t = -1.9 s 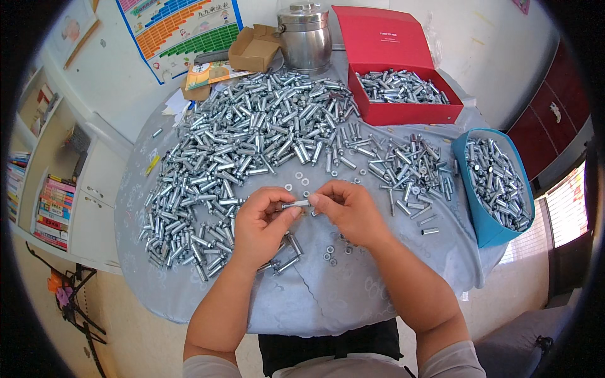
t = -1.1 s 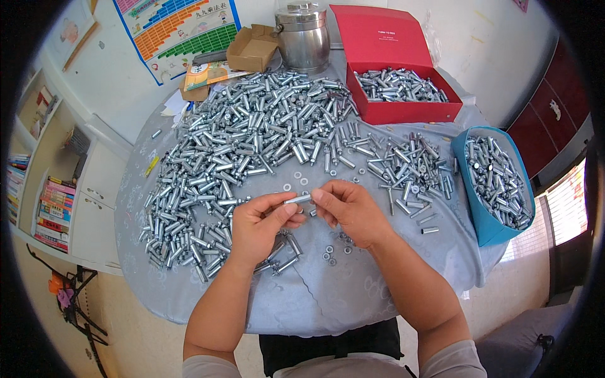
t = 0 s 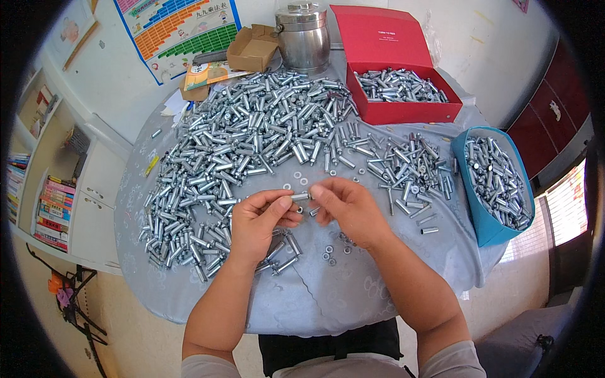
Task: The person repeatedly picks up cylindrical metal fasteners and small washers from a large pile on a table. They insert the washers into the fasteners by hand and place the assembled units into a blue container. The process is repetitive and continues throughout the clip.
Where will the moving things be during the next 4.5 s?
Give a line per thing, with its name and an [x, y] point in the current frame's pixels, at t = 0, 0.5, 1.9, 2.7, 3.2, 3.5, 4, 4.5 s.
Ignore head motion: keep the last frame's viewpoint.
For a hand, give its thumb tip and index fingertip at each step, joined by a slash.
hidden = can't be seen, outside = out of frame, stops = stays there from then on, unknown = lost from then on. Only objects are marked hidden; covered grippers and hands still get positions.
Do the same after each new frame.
silver expansion bolt: [300, 197] [300, 198] [308, 190] [397, 153] hidden hidden hidden hidden
silver expansion bolt: [293, 244] [293, 244] [293, 244] [295, 245] [285, 204] [295, 200] [298, 195] [301, 197]
left hand: [285, 198]/[291, 193] [287, 200]/[292, 193] [283, 199]/[285, 191] [288, 248]/[299, 238] [287, 210]/[288, 191] [287, 202]/[289, 185] [284, 204]/[289, 191] [287, 203]/[292, 194]
right hand: [314, 198]/[311, 193] [314, 198]/[310, 195] [329, 183]/[327, 185] [402, 152]/[403, 147] [373, 154]/[373, 149] [312, 194]/[315, 208] [315, 191]/[313, 203] [315, 189]/[313, 189]

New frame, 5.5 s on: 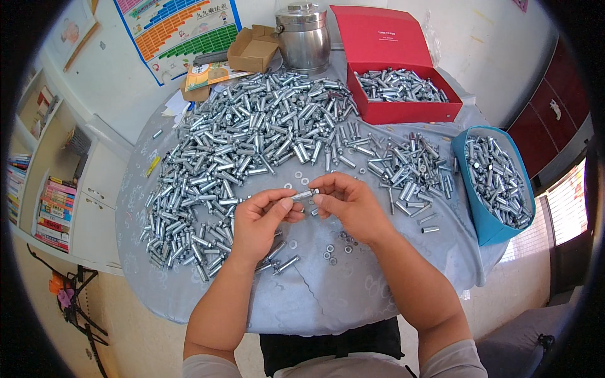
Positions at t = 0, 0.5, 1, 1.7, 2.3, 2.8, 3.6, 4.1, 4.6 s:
silver expansion bolt: [303, 195] [301, 196] [304, 202] [311, 192] [302, 197] [418, 154] hidden hidden hidden
silver expansion bolt: hidden hidden hidden hidden hidden [271, 232] [299, 200] stops
left hand: [287, 201]/[293, 193] [281, 195]/[289, 196] [296, 206]/[297, 197] [291, 207]/[288, 198] [286, 206]/[286, 197] [274, 237]/[276, 226] [290, 207]/[290, 195] [289, 202]/[293, 194] [289, 201]/[294, 193]
right hand: [315, 194]/[312, 189] [318, 198]/[313, 187] [314, 191]/[311, 199] [330, 173]/[316, 188] [320, 189]/[317, 196] [408, 146]/[409, 140] [313, 193]/[317, 210] [318, 193]/[313, 194] [317, 197]/[313, 193]

